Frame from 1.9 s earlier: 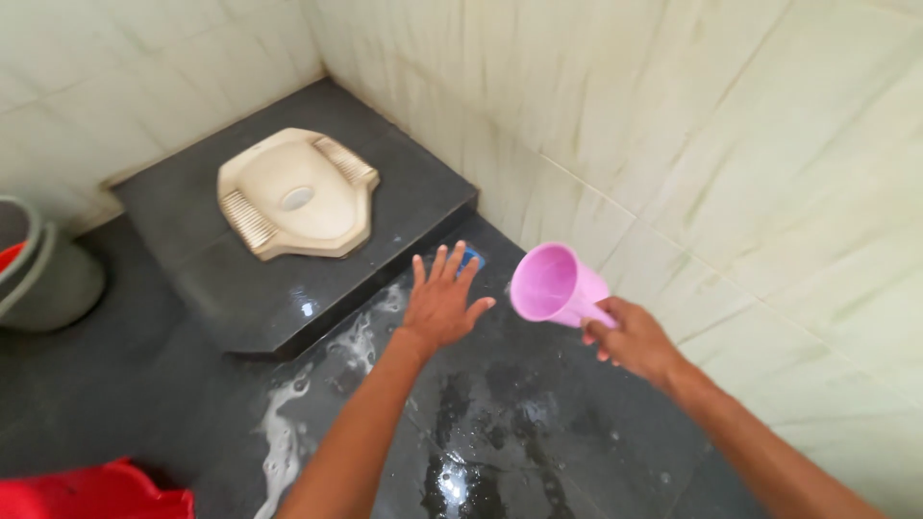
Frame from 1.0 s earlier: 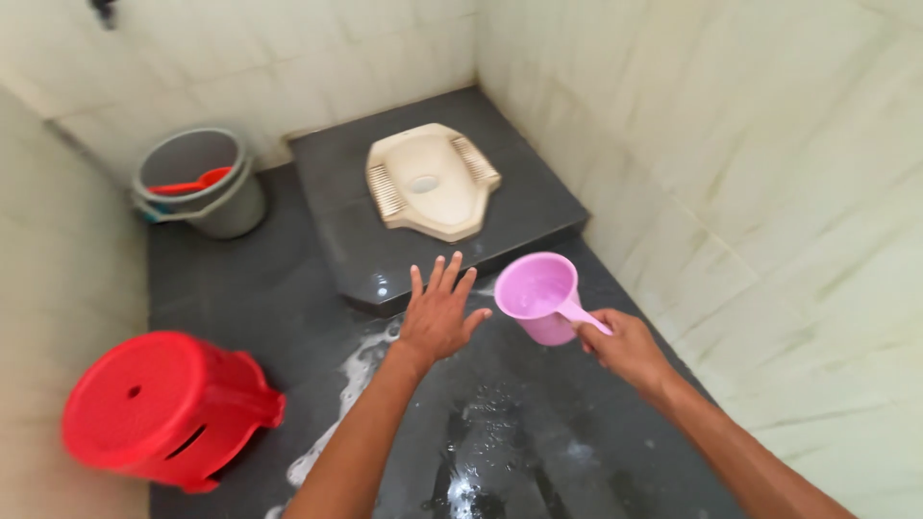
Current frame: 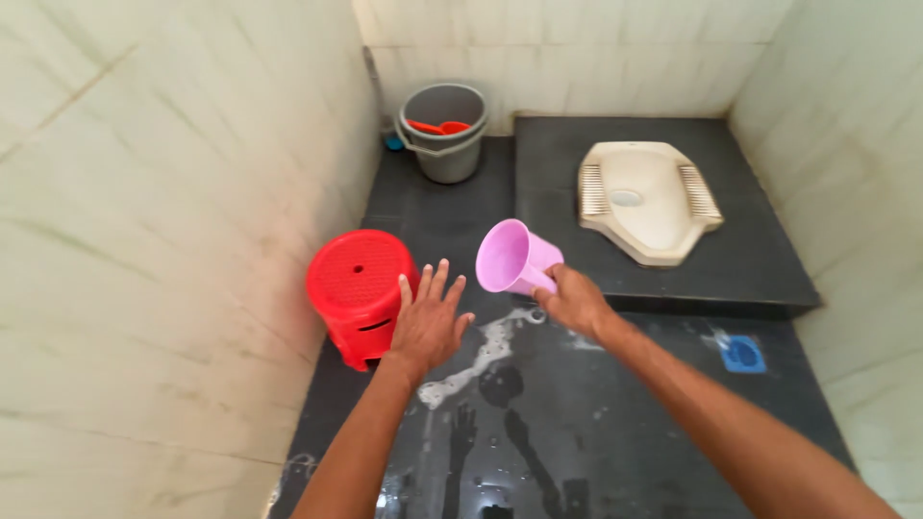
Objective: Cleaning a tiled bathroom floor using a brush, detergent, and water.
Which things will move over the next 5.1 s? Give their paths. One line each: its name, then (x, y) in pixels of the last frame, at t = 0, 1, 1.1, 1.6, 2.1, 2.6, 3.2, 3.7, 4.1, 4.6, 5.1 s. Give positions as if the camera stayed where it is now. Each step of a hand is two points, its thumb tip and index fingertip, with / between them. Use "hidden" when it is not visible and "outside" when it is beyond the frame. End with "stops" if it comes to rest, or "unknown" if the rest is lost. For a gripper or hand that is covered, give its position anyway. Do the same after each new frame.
pink plastic water dipper: (516, 259) (453, 234) (443, 232) (509, 244) (562, 297) (484, 265) (565, 317) (692, 355) (669, 360) (677, 382) (820, 499)
left hand: (470, 316)/(459, 277) (435, 335)/(425, 301) (437, 338)/(426, 303) (431, 346)/(417, 309) (393, 355)/(380, 312) (387, 355)/(371, 309) (448, 390)/(435, 343) (492, 399)/(487, 350) (513, 411)/(507, 362) (545, 462)/(538, 413) outside/(629, 468)
right hand: (535, 290)/(544, 279) (496, 289)/(487, 273) (494, 293)/(481, 276) (530, 284)/(539, 264) (588, 333)/(594, 332) (497, 312)/(514, 300) (576, 370)/(594, 348) (685, 414)/(712, 399) (668, 407)/(687, 401) (683, 423)/(671, 420) outside

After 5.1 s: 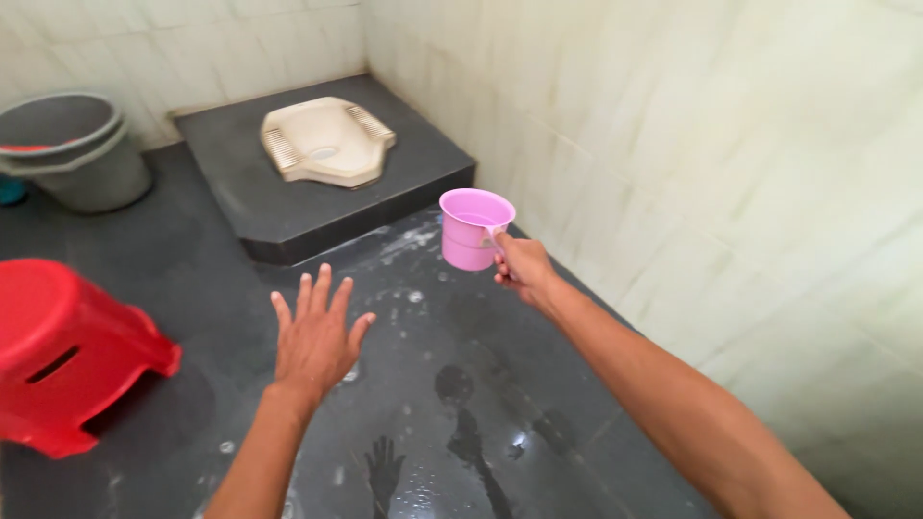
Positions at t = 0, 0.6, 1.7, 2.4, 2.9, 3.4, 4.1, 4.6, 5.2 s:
pink plastic water dipper: (475, 228) (585, 224) (776, 256) (860, 277) (870, 346) outside (558, 241) (179, 361) outside
left hand: (370, 318)/(345, 279) (496, 292)/(478, 249) (638, 308)/(623, 264) (677, 320)/(660, 271) (685, 339)/(670, 286) (704, 340)/(686, 291) (468, 304)/(443, 265) (171, 444)/(122, 419) outside
right hand: (496, 234)/(498, 252) (607, 257)/(604, 265) (798, 310)/(793, 300) (874, 355)/(890, 332) (891, 404)/(890, 402) outside (625, 268)/(610, 274) (242, 360)/(250, 369) outside

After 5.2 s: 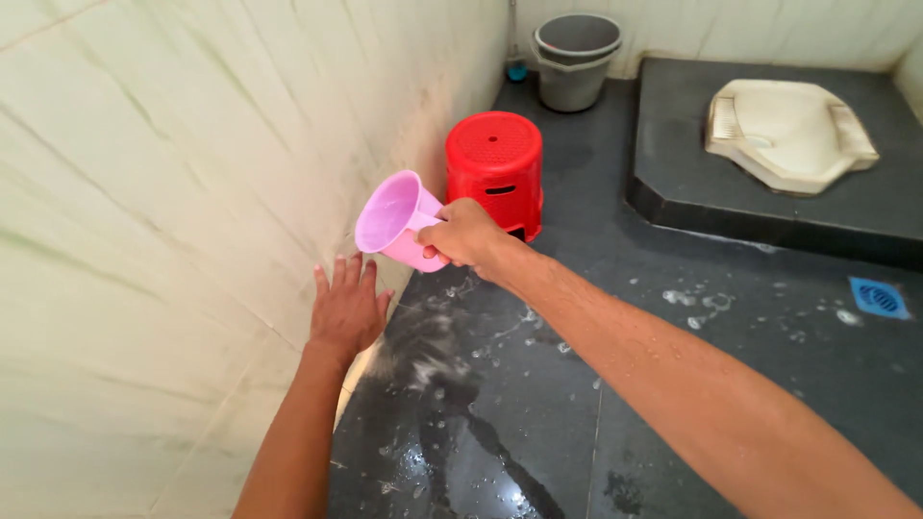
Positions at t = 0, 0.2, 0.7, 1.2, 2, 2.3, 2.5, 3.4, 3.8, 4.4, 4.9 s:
pink plastic water dipper: (402, 222) (416, 233) (518, 203) (566, 208) (639, 213) (594, 232) (552, 258) (611, 178) outside hidden hidden
left hand: (389, 293)/(368, 260) (402, 297)/(383, 267) (481, 280)/(465, 249) (547, 269)/(535, 232) (568, 213)/(599, 218) (575, 230)/(572, 229) (558, 245)/(525, 204) (628, 179)/(577, 125) (656, 207)/(618, 201) (846, 292)/(823, 281) outside
right hand: (419, 237)/(424, 245) (436, 244)/(440, 252) (533, 231)/(539, 220) (584, 236)/(591, 219) (664, 245)/(659, 245) (635, 271)/(621, 272) (591, 277)/(568, 282) (628, 210)/(582, 217) outside unknown

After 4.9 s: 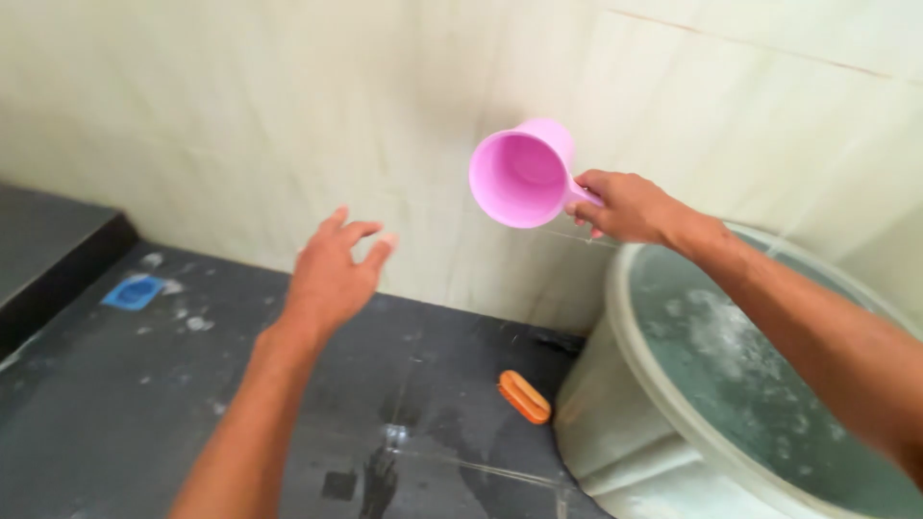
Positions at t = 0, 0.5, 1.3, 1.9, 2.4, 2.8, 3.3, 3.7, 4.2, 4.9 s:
pink plastic water dipper: (524, 174) (698, 224) (841, 292) (553, 255) (437, 282) (418, 326) (328, 397) (187, 405) outside (44, 343)
left hand: (391, 246)/(376, 233) (548, 268)/(522, 222) (578, 290)/(550, 239) (402, 292)/(370, 253) (294, 341)/(260, 309) (255, 361)/(221, 333) (202, 386)/(169, 363) (135, 395)/(112, 380) outside (18, 419)/(0, 415)
right hand: (573, 208)/(573, 200) (735, 281)/(748, 263) (894, 334)/(896, 369) (591, 270)/(607, 291) (465, 288)/(489, 297) (450, 323)/(452, 306) (371, 386)/(363, 369) (239, 393)/(224, 372) (35, 449)/(46, 426) (88, 337)/(97, 325)

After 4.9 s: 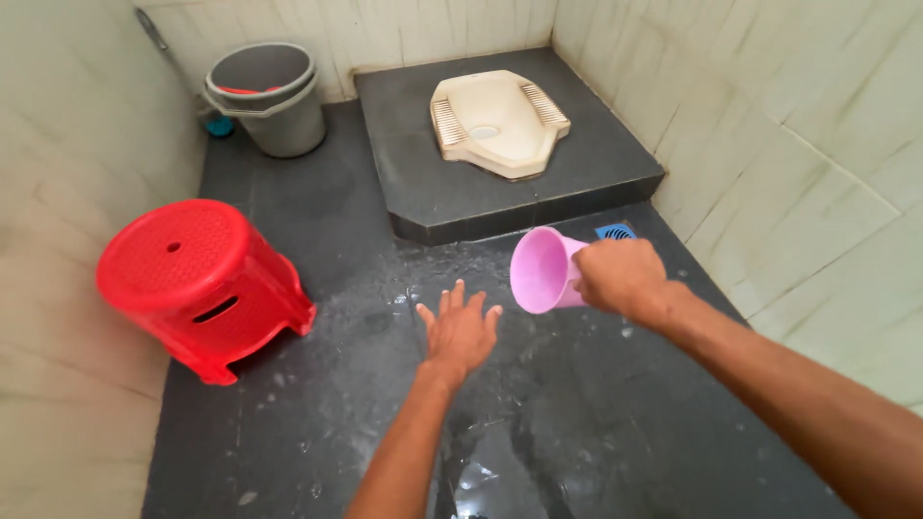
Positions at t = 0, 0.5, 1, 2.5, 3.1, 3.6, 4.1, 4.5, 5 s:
pink plastic water dipper: (549, 270) (622, 299) (850, 256) outside hidden hidden hidden hidden hidden
left hand: (495, 312)/(480, 294) (528, 307)/(518, 304) (644, 285)/(629, 281) outside outside unknown
right hand: (582, 287)/(590, 278) (643, 326)/(656, 320) (772, 305)/(769, 305) outside unknown

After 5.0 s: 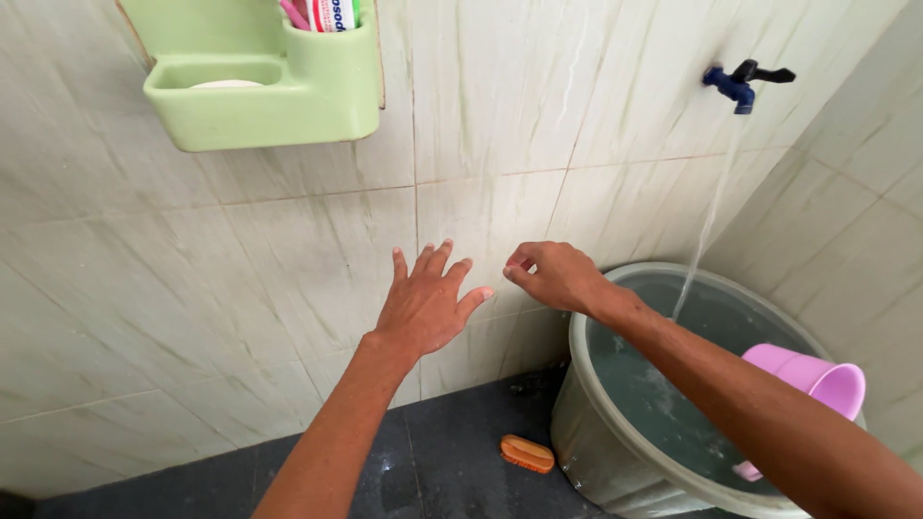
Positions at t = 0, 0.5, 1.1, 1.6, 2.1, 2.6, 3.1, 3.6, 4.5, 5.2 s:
orange scrub brush: (526, 454) (526, 454) (520, 436) (517, 403) (557, 401) (578, 416) (578, 416) hidden hidden hidden
black scouring pad: (528, 386) (528, 386) (528, 386) (528, 386) (528, 386) (512, 412) outside outside outside outside
left hand: (487, 292)/(465, 261) (469, 336)/(452, 311) (469, 440)/(453, 415) (453, 497)/(439, 472) (441, 508)/(427, 482) outside outside outside outside outside
right hand: (511, 271)/(515, 270) (484, 324)/(489, 322) (499, 444)/(505, 413) (493, 421)/(494, 408) (522, 425)/(528, 409) (501, 426)/(506, 411) outside outside outside outside

